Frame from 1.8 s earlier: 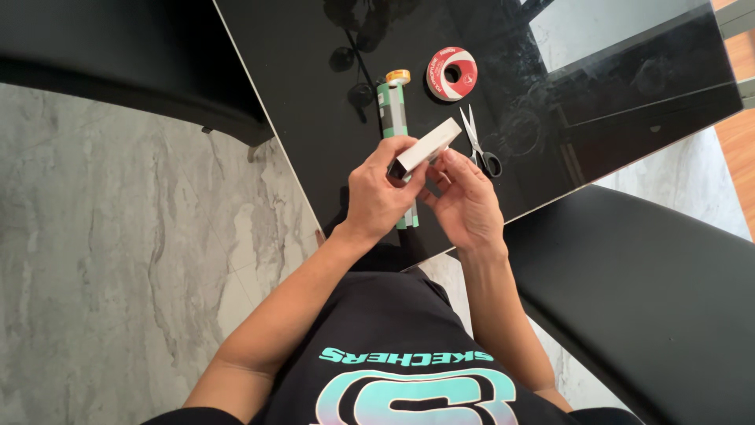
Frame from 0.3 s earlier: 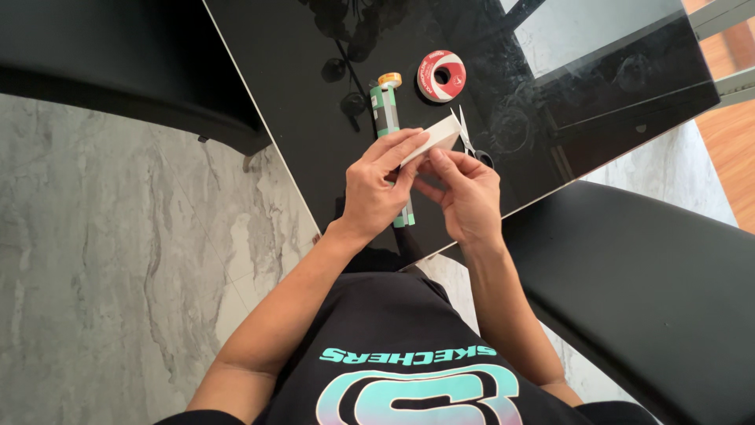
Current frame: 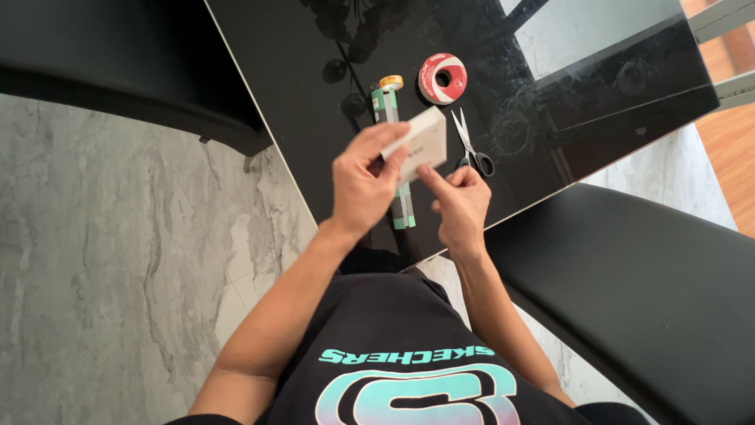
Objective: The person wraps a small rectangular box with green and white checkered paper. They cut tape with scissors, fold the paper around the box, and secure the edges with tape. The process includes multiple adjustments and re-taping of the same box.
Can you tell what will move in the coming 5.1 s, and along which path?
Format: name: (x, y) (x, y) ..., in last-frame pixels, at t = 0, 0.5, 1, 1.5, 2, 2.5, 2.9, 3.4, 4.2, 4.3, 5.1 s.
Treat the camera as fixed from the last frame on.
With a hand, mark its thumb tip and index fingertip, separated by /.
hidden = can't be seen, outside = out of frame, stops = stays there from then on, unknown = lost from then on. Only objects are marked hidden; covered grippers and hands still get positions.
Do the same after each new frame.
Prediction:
small white box: (419, 145) (394, 170) (361, 189) (372, 175) (389, 170) (391, 168) (366, 177) (357, 179) (357, 179) (357, 179) (383, 214)
green checkered wrapping paper: (394, 159) (394, 159) (389, 152) (387, 136) (387, 136) (387, 136) (395, 144) (400, 156) (392, 148) (385, 127) (370, 136)
left hand: (405, 146)/(406, 124) (391, 147)/(391, 145) (355, 180)/(344, 165) (376, 201)/(359, 157) (372, 162)/(372, 157) (371, 168)/(372, 161) (355, 185)/(345, 160) (394, 173)/(403, 149) (359, 150)/(361, 141) (350, 144)/(348, 138) (365, 181)/(373, 158)
right hand: (431, 172)/(451, 183) (410, 171)/(404, 166) (389, 190)/(409, 160) (388, 185)/(393, 164) (399, 174)/(401, 144) (406, 165)/(407, 141) (406, 184)/(416, 158) (402, 182)/(409, 159) (416, 161)/(412, 151) (409, 152)/(407, 145) (369, 231)/(386, 186)

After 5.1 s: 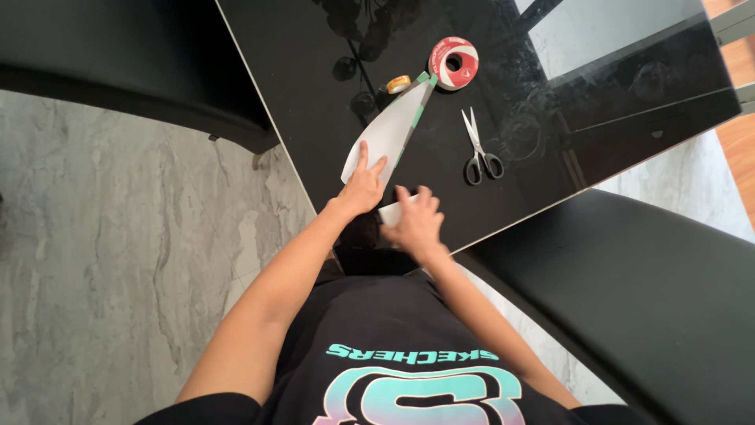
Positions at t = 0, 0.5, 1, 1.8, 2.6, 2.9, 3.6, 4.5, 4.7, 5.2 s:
small white box: (396, 214) (397, 159) (399, 160) (405, 168) (413, 183) stops
green checkered wrapping paper: (387, 136) (412, 141) (401, 139) (419, 176) stops
small yellow tape roll: (398, 84) (398, 84) (398, 84) (398, 84) (404, 83) (399, 80) (415, 87) (411, 146) (415, 143) (418, 135)
black-handled scissors: (478, 150) (478, 150) (478, 150) (478, 150) (478, 150) (478, 150) (478, 150) (480, 162) (488, 166) (494, 166)
left hand: (378, 181)/(386, 158) (400, 216)/(401, 185) (392, 221)/(401, 184) (388, 190)/(380, 172) (389, 113)/(395, 106) (391, 108)/(393, 103) (391, 134)/(395, 108) (392, 175)/(408, 136) (389, 173)/(410, 130) (391, 158)/(409, 115)
right hand: (381, 231)/(399, 186) (399, 152)/(405, 156) (410, 177)/(430, 156) (412, 193)/(409, 158) (407, 110)/(399, 101) (407, 105)/(396, 98) (422, 108)/(415, 99) (465, 186)/(478, 171) (468, 187)/(482, 176) (491, 186)/(503, 164)

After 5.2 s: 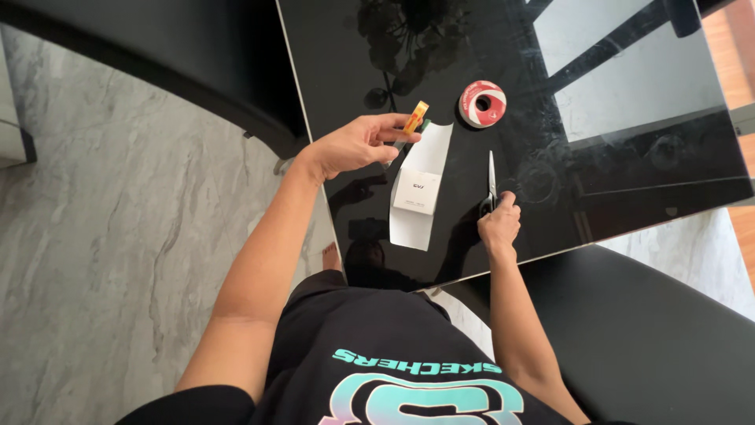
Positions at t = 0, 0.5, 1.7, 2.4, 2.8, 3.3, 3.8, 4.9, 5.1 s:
small yellow tape roll: (415, 118) (412, 113) (420, 132) (415, 121) (419, 134) (426, 112) (423, 105) (411, 99) (411, 99)
black-handled scissors: (492, 192) (453, 198) (432, 201) (470, 179) (460, 106) (437, 99) (410, 97) (483, 177) (483, 177)
left hand: (392, 157)/(417, 121) (389, 152)/(415, 113) (388, 166)/(424, 142) (397, 161)/(425, 134) (410, 151)/(425, 143) (410, 128)/(409, 125) (404, 126)/(394, 118) (411, 185)/(406, 142) (408, 188)/(408, 145)
right hand: (487, 214)/(501, 195) (453, 217)/(435, 212) (435, 224)/(424, 220) (454, 204)/(447, 185) (421, 141)/(431, 115) (433, 119)/(438, 96) (425, 120)/(418, 96) (424, 174)/(415, 176) (422, 178)/(421, 178)

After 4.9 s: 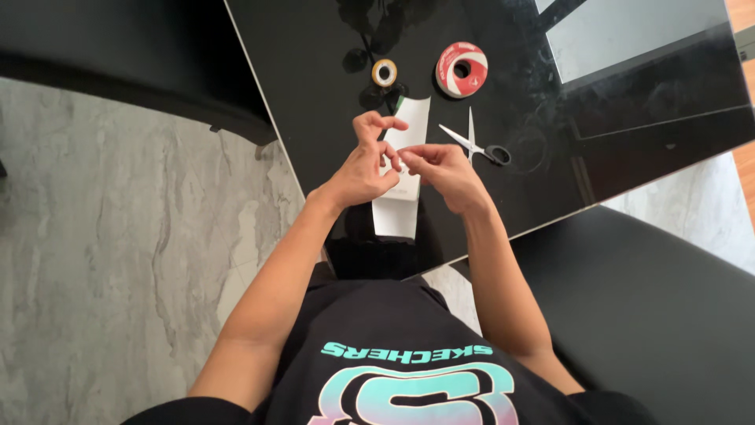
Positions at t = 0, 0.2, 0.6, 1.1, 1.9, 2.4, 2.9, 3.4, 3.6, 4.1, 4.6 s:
small white box: (403, 187) (403, 187) (399, 169) (401, 171) (411, 167) (411, 168) (411, 168) (414, 156) stops
green checkered wrapping paper: (398, 198) (398, 198) (398, 198) (400, 164) (410, 167) (411, 164) (416, 153) (414, 154) (419, 150) stops
left hand: (398, 169)/(385, 124) (395, 172)/(387, 127) (396, 192)/(403, 148) (396, 197)/(400, 143) (388, 202)/(395, 141) (394, 234)/(399, 213) (409, 188)/(408, 180) (401, 160)/(402, 151) (402, 160)/(402, 152) (402, 161)/(402, 156) (398, 175)/(394, 141)
right hand: (409, 155)/(401, 158) (408, 160)/(407, 160) (412, 179)/(430, 147) (408, 198)/(423, 135) (420, 190)/(430, 120) (420, 192)/(425, 122) (418, 188)/(425, 121) (432, 161)/(454, 114) (426, 172)/(447, 117) (424, 172)/(441, 113) (429, 166)/(447, 114)

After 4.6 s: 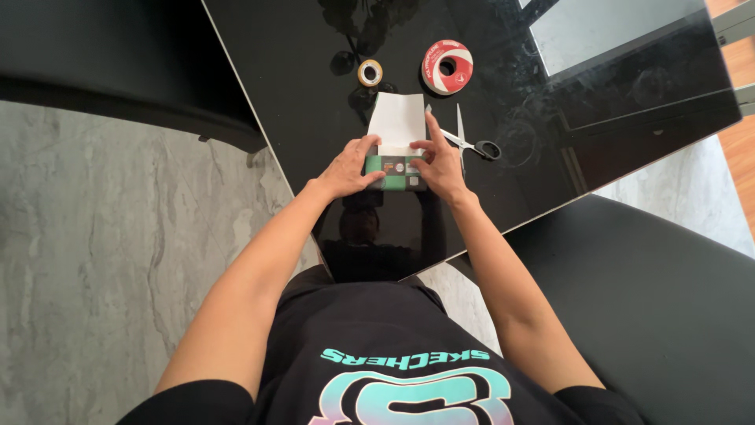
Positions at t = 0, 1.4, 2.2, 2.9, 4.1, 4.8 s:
left hand: (384, 174)/(379, 141) (383, 173)/(382, 147) (385, 173)/(391, 145) (382, 172)/(379, 145) (404, 216)/(407, 175) (411, 217)/(414, 170)
right hand: (415, 164)/(430, 111) (415, 164)/(435, 131) (413, 164)/(429, 131) (414, 166)/(425, 128) (414, 163)/(423, 123) (404, 155)/(405, 153)

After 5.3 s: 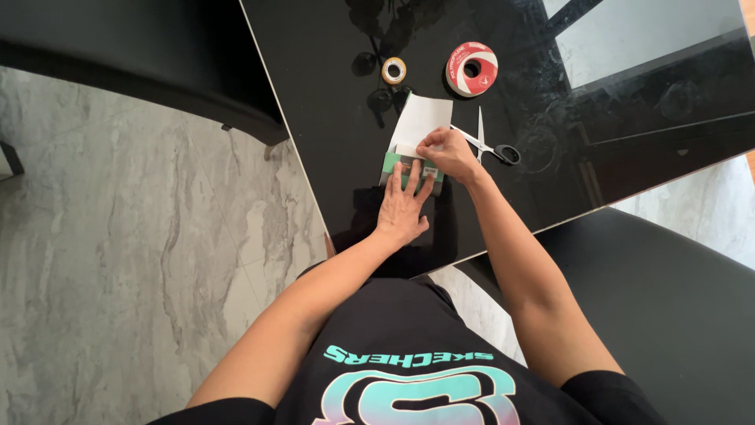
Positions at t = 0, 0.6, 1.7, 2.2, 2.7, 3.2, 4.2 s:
green checkered wrapping paper: (415, 144) (414, 143) (417, 140) (412, 146) (411, 168) (413, 175) (406, 153)
left hand: (424, 219)/(430, 172) (421, 220)/(429, 173) (416, 181)/(411, 150) (413, 183)/(414, 153) (410, 189)/(402, 173) (397, 175)/(383, 178) (411, 201)/(409, 163)
right hand: (419, 152)/(421, 151) (415, 155)/(420, 148) (432, 148)/(419, 129) (420, 131)/(419, 89) (423, 186)/(418, 179) (416, 195)/(414, 186) (416, 160)/(423, 154)

